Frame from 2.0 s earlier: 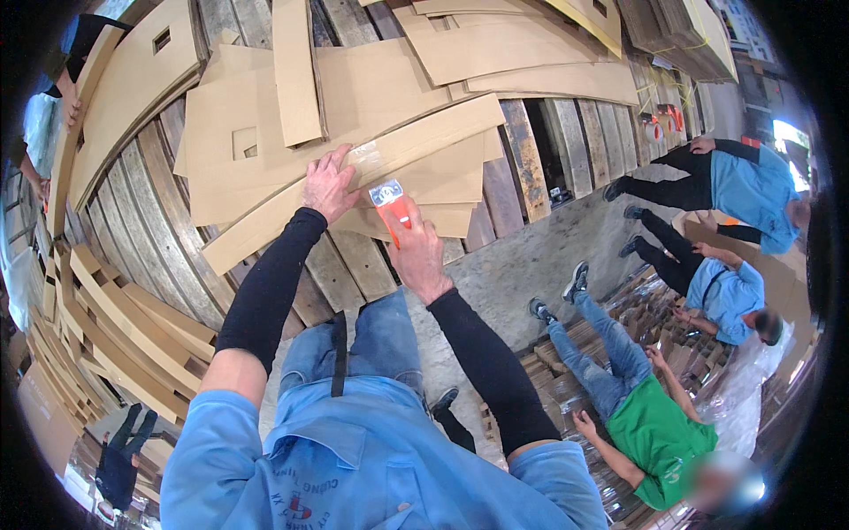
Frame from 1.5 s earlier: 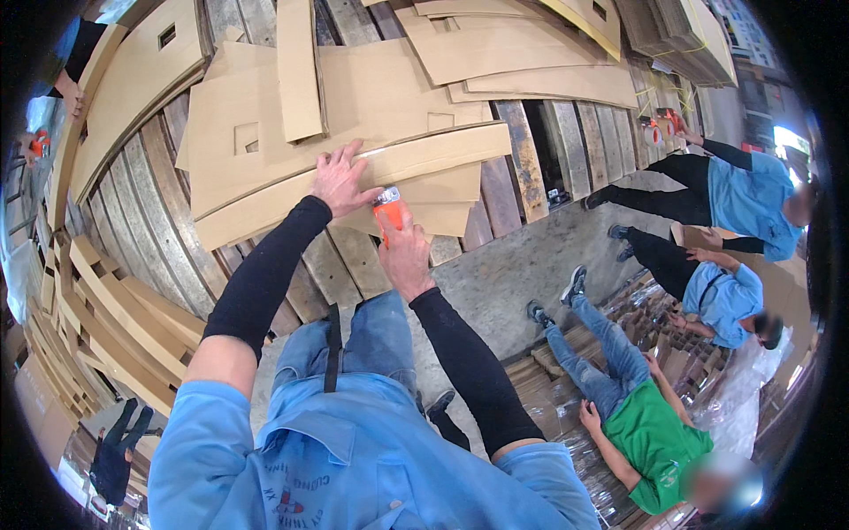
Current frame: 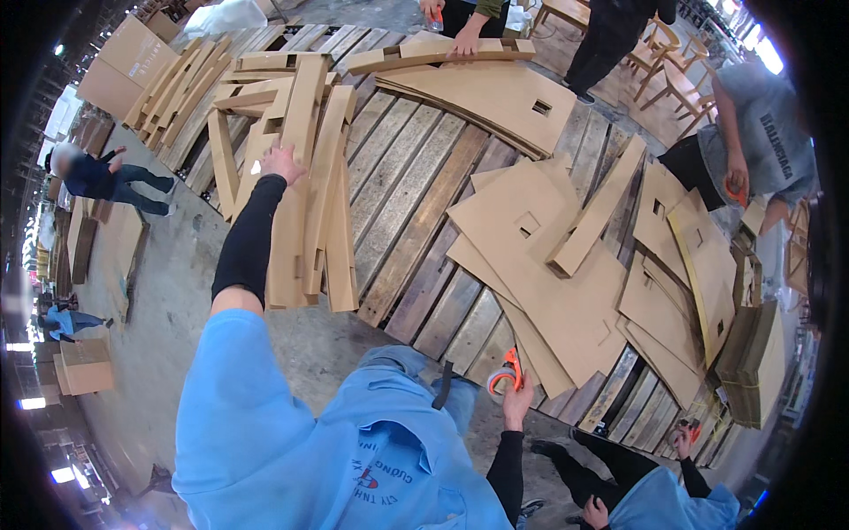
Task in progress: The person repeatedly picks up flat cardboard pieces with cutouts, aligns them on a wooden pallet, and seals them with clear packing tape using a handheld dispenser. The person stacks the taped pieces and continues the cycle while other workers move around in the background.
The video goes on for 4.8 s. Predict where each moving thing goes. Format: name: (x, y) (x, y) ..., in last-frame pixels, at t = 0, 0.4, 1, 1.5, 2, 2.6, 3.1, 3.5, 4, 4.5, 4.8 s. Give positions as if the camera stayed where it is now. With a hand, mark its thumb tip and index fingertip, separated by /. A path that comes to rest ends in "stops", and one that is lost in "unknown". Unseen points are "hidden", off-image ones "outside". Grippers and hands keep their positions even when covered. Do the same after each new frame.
orange tape dispenser: (505, 376) (485, 360) (491, 367) stops
folded cardboard tube: (292, 179) (333, 182) stops
cardboard piece with square cutouts: (537, 272) (537, 272) (525, 267) (522, 286) (503, 316) (498, 312) (503, 305) (499, 306) (489, 325) (509, 310) (506, 310)
left hand: (303, 172)/(289, 152) (369, 324)/(373, 301) (371, 264)/(368, 250) (469, 279)/(480, 268) (475, 303)/(481, 303) (478, 318)/(483, 317) (490, 314)/(503, 311) (490, 318)/(504, 315) (492, 325)/(500, 323) (508, 315)/(513, 312) (499, 326)/(505, 325)
right hand: (508, 386)/(522, 368) (485, 371)/(492, 354) (564, 368)/(576, 380) (574, 414)/(568, 409) (517, 419)/(550, 405) (519, 386)/(522, 380) (540, 362)/(541, 355) (557, 333)/(577, 309) (549, 351)/(553, 332) (561, 322)/(569, 308) (536, 345)/(558, 314)

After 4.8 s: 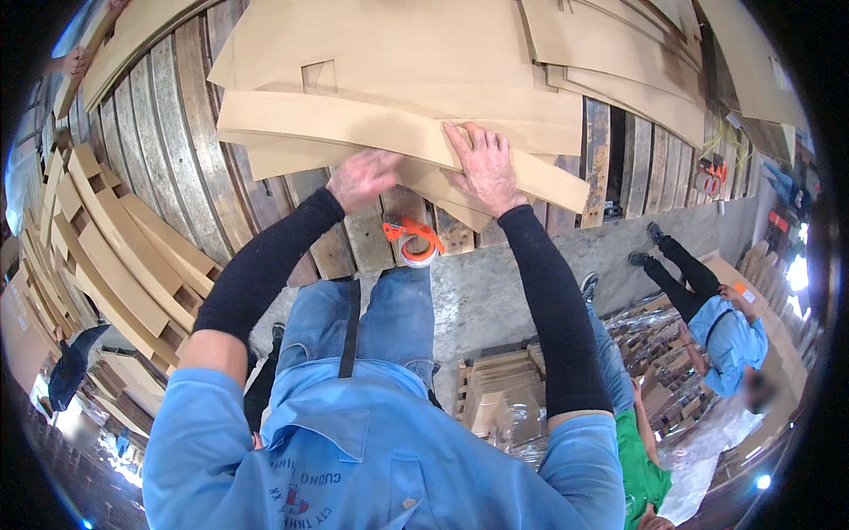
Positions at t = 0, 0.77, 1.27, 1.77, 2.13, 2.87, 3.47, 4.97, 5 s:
orange tape dispenser: (415, 241) (406, 236) (423, 242) (420, 115) (435, 175) (392, 117) (413, 189) (407, 256) (405, 250)
cardboard piece with square cutouts: (405, 136) (420, 113) (403, 120) (397, 126) (398, 127) (390, 113) (372, 111) outside hidden
left hand: (383, 191)/(389, 184) (394, 144)/(395, 117) (393, 154)/(393, 129) (400, 152)/(401, 125) (399, 150)/(403, 123) (377, 135)/(376, 105) (375, 153)/(365, 135) (284, 257)/(266, 222) (273, 262)/(254, 227)
right hand: (451, 175)/(447, 122) (420, 244)/(423, 215) (440, 258)/(434, 232) (429, 150)/(420, 113) (435, 206)/(433, 172) (397, 156)/(387, 120) (418, 219)/(406, 186) (414, 257)/(426, 222) (411, 253)/(423, 214)

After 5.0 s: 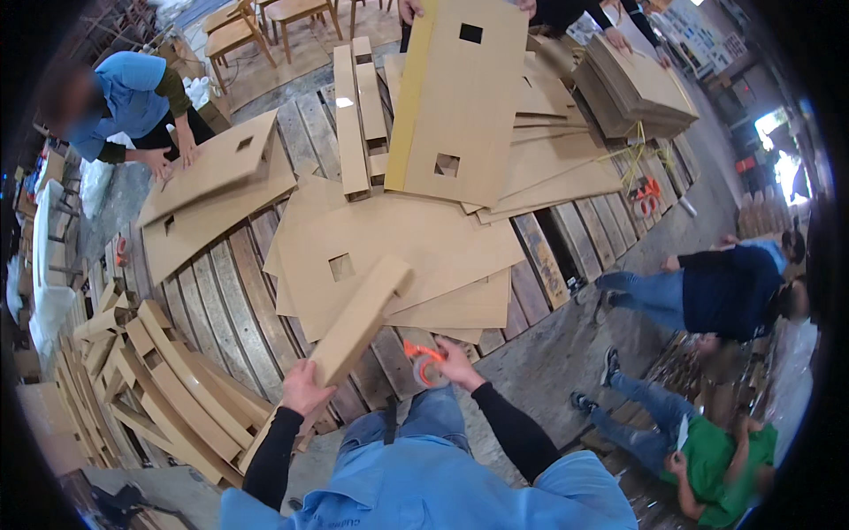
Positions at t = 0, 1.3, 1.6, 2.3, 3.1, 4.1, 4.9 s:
cardboard piece with square cutouts: (340, 347) (207, 411) (200, 390) (246, 355) stops
cardboard piece with square cutouts: (401, 244) (401, 244) (401, 244) (401, 244) (362, 285) (386, 292) (388, 281)
left hand: (333, 391)/(315, 368) (210, 414)/(187, 409) (228, 419)/(207, 413) (297, 421)/(281, 408) (328, 373)/(329, 357) (328, 338)/(332, 329) (356, 327)/(359, 308)
right hand: (431, 366)/(431, 339) (425, 349)/(419, 336) (424, 364)/(417, 352) (425, 315)/(432, 308) (384, 331)/(383, 325) (400, 331)/(405, 330) (393, 312)/(392, 302)

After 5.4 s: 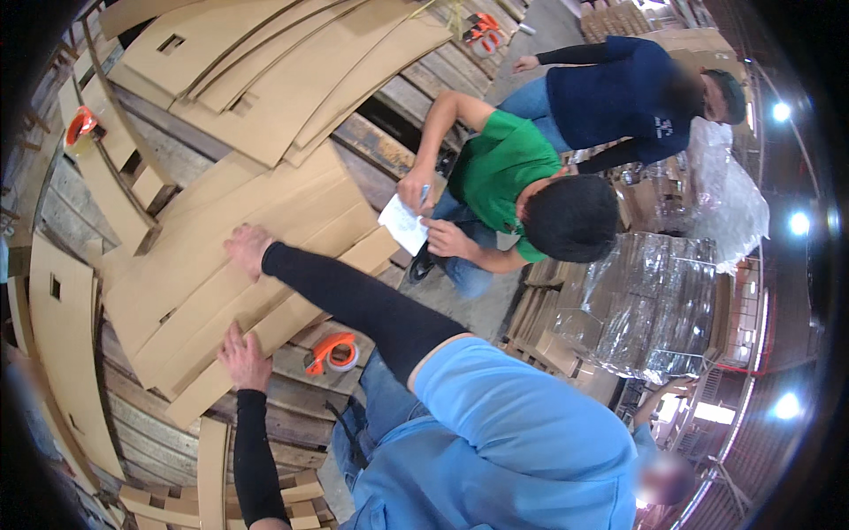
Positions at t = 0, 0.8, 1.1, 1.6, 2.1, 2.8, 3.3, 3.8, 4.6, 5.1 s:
orange tape dispenser: (333, 354) (333, 354) (333, 354) (333, 354) (333, 354) (330, 367) (329, 358) (235, 287) (284, 304) (242, 301)
cardboard piece with square cutouts: (259, 285) (275, 314) (276, 320) (261, 288) (255, 276) (251, 274) (255, 283) (255, 283) (255, 282) (246, 284)
left hand: (263, 355)/(251, 338) (264, 360)/(256, 353) (276, 384)/(275, 382) (235, 359)/(224, 345) (243, 337)/(228, 321) (253, 322)/(239, 316) (260, 323)/(248, 312) (262, 317)/(252, 308) (259, 301)/(249, 278) (257, 313)/(230, 293)
right hand: (255, 276)/(238, 253) (260, 333)/(245, 307) (278, 350)/(249, 331) (248, 335)/(228, 341) (251, 318)/(232, 322) (335, 358)/(322, 350) (343, 354)/(332, 339) (256, 300)/(239, 284) (308, 320)/(280, 302) (268, 314)/(242, 300)

